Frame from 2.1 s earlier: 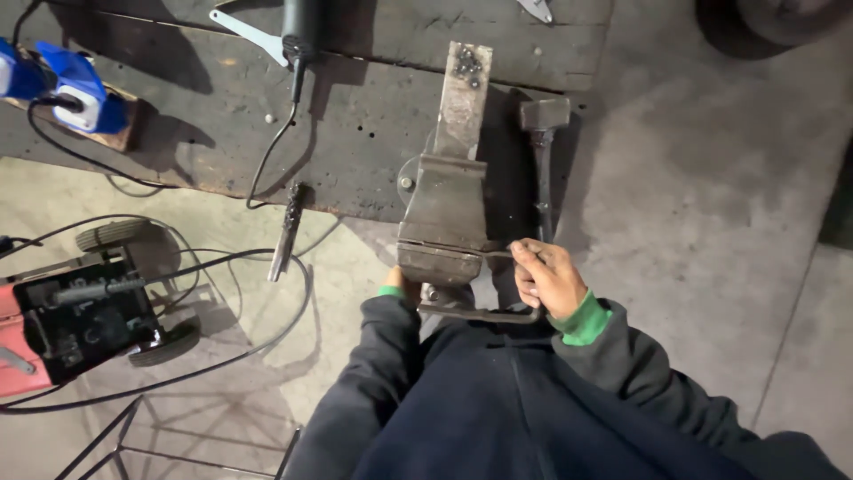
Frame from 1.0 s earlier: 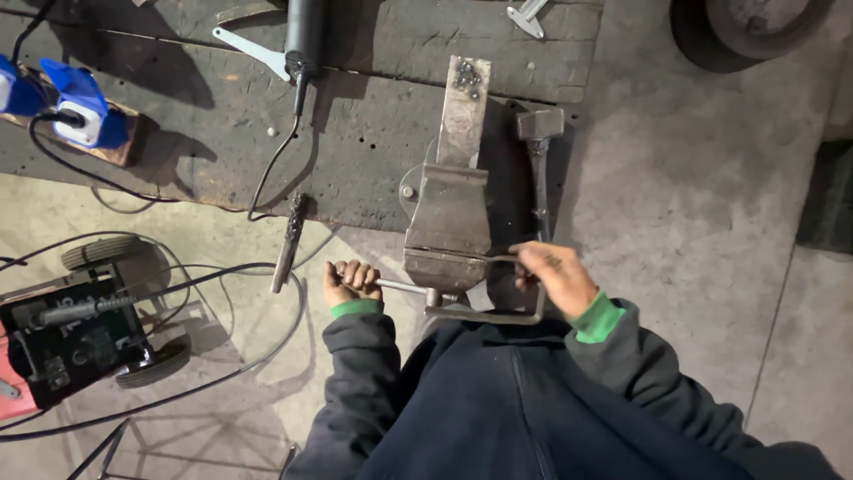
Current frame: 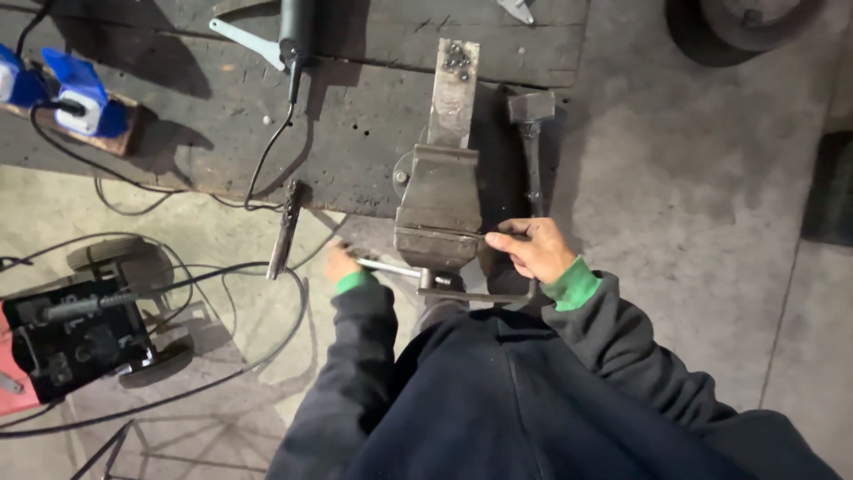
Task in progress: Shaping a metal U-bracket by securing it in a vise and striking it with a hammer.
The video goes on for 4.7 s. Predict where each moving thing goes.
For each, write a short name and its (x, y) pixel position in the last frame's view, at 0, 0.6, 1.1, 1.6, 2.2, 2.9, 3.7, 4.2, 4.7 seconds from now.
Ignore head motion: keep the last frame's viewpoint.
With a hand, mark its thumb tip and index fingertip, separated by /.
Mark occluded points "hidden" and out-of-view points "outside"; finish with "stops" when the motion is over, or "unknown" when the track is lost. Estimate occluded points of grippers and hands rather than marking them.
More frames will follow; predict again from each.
bent metal U-bracket: (533, 269) (526, 275) (529, 276) (533, 275) (539, 275) (554, 311) stops
steel vise handle bar: (391, 269) (436, 286) (426, 294) (397, 276) (378, 277) (397, 301) (401, 305) (403, 307) (385, 355)
left hand: (313, 249)/(335, 251) (347, 245)/(367, 249) (365, 244)/(383, 248) (349, 249)/(360, 259) (321, 257)/(332, 276) (339, 301)/(348, 306) (364, 373)/(358, 369) (397, 353)/(380, 341) (382, 378)/(381, 377)
right hand: (493, 238)/(489, 238) (491, 240)/(489, 242) (489, 243)/(490, 239) (490, 242)/(492, 238) (497, 242)/(502, 247) (419, 279)/(441, 193) (388, 268)/(404, 208) (401, 265)/(409, 210) (390, 269)/(389, 235)

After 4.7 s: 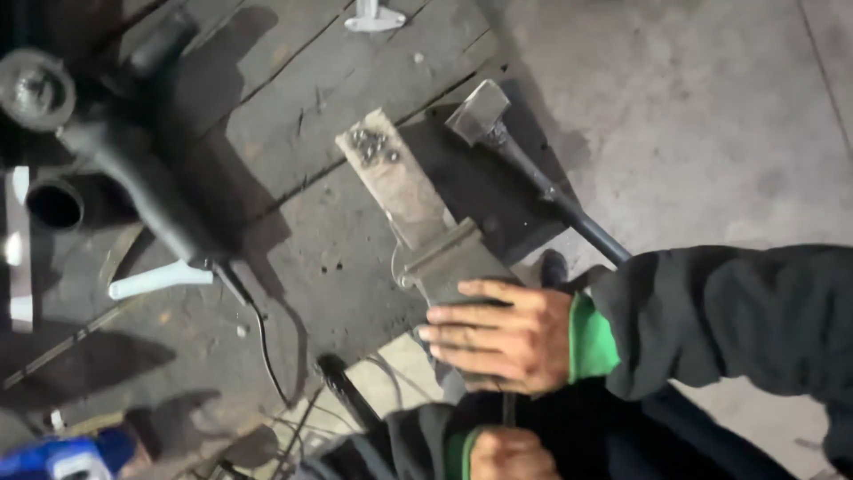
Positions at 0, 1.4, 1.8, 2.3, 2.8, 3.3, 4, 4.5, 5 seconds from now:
sledge hammer with dark handle: (540, 184) (540, 184) (648, 150) (610, 67) (704, 208) (693, 135) outside outside (605, 13)
steel vise handle bar: (509, 416) (526, 380) stops
left hand: (541, 467)/(538, 465) (566, 206)/(544, 204) (638, 94)/(607, 110) (600, 299)/(568, 284) (590, 336)/(565, 331) outside (590, 237)/(589, 241) (588, 239)/(583, 241) (578, 247)/(571, 247)
right hand: (473, 384)/(440, 348) (532, 96)/(535, 104) (510, 94)/(523, 106) (509, 45)/(515, 29) (607, 120)/(602, 114) (598, 76)/(590, 68) outside (493, 6)/(501, 4) (511, 20)/(516, 24)

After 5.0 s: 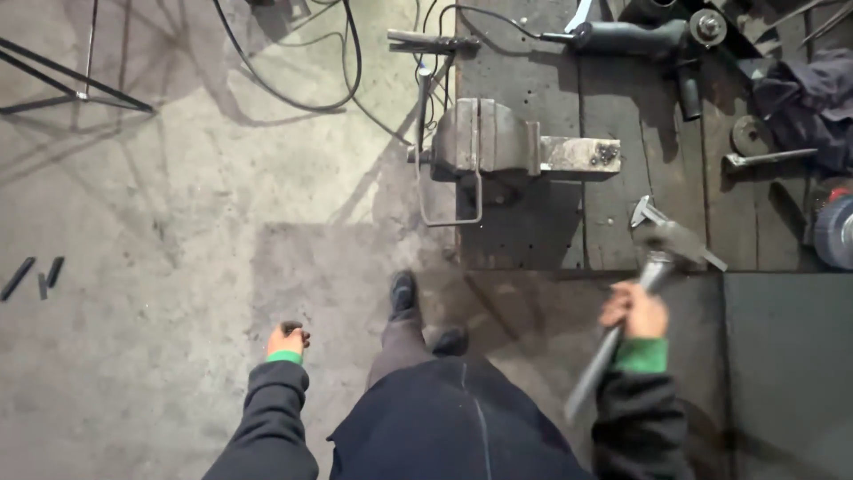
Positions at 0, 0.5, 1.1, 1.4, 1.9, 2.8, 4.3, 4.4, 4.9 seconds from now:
sledge hammer with dark handle: (637, 300) (656, 300) (647, 308) (528, 279) (654, 267) (593, 285) (490, 278) (480, 288) (551, 311)
left hand: (300, 324)/(303, 320) (307, 340)/(313, 335) (308, 335)/(314, 330) (311, 330)/(319, 323) (314, 316)/(321, 309) (324, 301)/(332, 294) (506, 309)/(494, 288) (506, 315)/(490, 299) (564, 330)/(547, 319)
right hand: (613, 282)/(605, 287) (645, 286)/(635, 291) (642, 290)/(630, 295) (539, 263)/(537, 268) (660, 248)/(634, 246) (572, 288)/(579, 286) (539, 309)/(534, 278) (582, 262)/(581, 235) (531, 192)/(545, 113)

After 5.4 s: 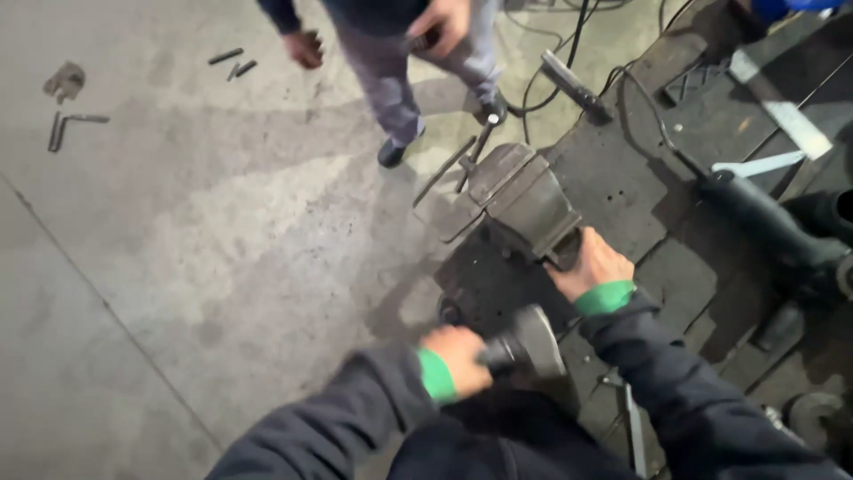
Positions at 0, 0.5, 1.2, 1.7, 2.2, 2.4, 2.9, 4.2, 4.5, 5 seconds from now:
sledge hammer with dark handle: (504, 352) (527, 405) (474, 299) (475, 332) (494, 360) (489, 354) (453, 285) (459, 309) (517, 424) (486, 364)
left hand: (483, 379)/(480, 369) (489, 404)/(485, 387) (479, 364)/(463, 349) (459, 361)/(451, 344) (476, 386)/(469, 361) (468, 367)/(459, 346) (452, 330)/(442, 316) (459, 350)/(438, 332) (488, 428)/(482, 394) (448, 386)/(451, 369)
right hand: (546, 270)/(577, 240) (544, 277)/(571, 245) (550, 274)/(579, 244) (554, 273)/(583, 245) (553, 275)/(583, 244) (554, 279)/(582, 248) (550, 279)/(579, 249) (551, 289)/(580, 259) (548, 289)/(575, 254) (540, 293)/(568, 258)

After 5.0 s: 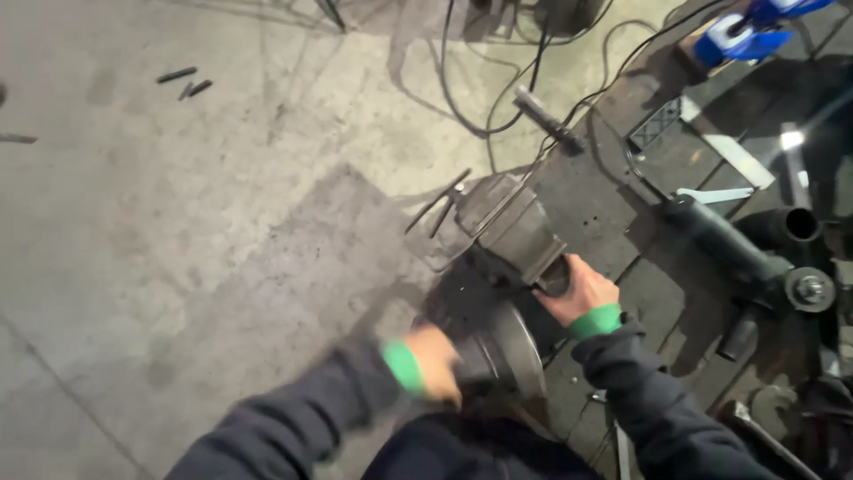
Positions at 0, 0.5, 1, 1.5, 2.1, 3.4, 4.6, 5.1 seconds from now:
bent metal U-bracket: (421, 255) (421, 255) (421, 255) (421, 255) (421, 255) (421, 255) (550, 207) (580, 171)
sledge hammer with dark handle: (482, 363) (439, 290) (454, 308) (458, 347) (491, 421) (467, 344) (576, 289) (576, 289)
steel vise handle bar: (444, 213) (444, 213) (444, 213) (444, 213) (444, 213) (444, 213) (475, 194) (474, 199)
left hand: (446, 390)/(447, 370) (433, 382)/(436, 357) (450, 353)/(453, 327) (448, 390)/(449, 368) (476, 442)/(484, 421) (374, 346)/(386, 340) (463, 213)/(469, 219) (461, 227)/(458, 238)
right hand: (533, 286)/(559, 250) (534, 285)/(560, 251) (536, 285)/(561, 250) (540, 288)/(564, 251) (533, 288)/(555, 254) (733, 315)/(731, 306) (518, 254)/(509, 248) (553, 233)/(528, 243)

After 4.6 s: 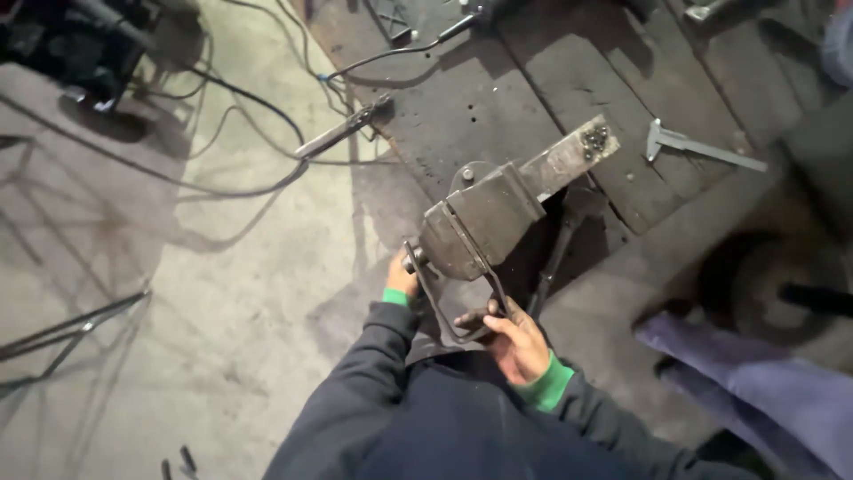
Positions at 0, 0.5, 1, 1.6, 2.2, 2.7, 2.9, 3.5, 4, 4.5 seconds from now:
bent metal U-bracket: (477, 332) (463, 314) (454, 319) (453, 319) (494, 380) (462, 303) (458, 284) (461, 268) (465, 277) (566, 332)
steel vise handle bar: (411, 263) (413, 261) (399, 267) (388, 253) (413, 295) (413, 267) (413, 267) (413, 267) (413, 267) (386, 275)
left hand: (417, 258)/(424, 250) (430, 267)/(438, 270) (429, 271)/(425, 267) (411, 249)/(410, 250) (405, 311)/(403, 292) (400, 256)/(404, 265) (396, 252)/(396, 262) (392, 238)/(395, 241) (370, 277)/(373, 279) (384, 299)/(410, 271)
right hand: (492, 316)/(483, 315) (490, 281)/(488, 311) (473, 289)/(479, 317) (460, 283)/(466, 312) (475, 299)/(480, 329) (471, 286)/(473, 317) (467, 278)/(468, 309) (477, 268)/(457, 275) (483, 272)/(461, 284) (612, 329)/(575, 334)

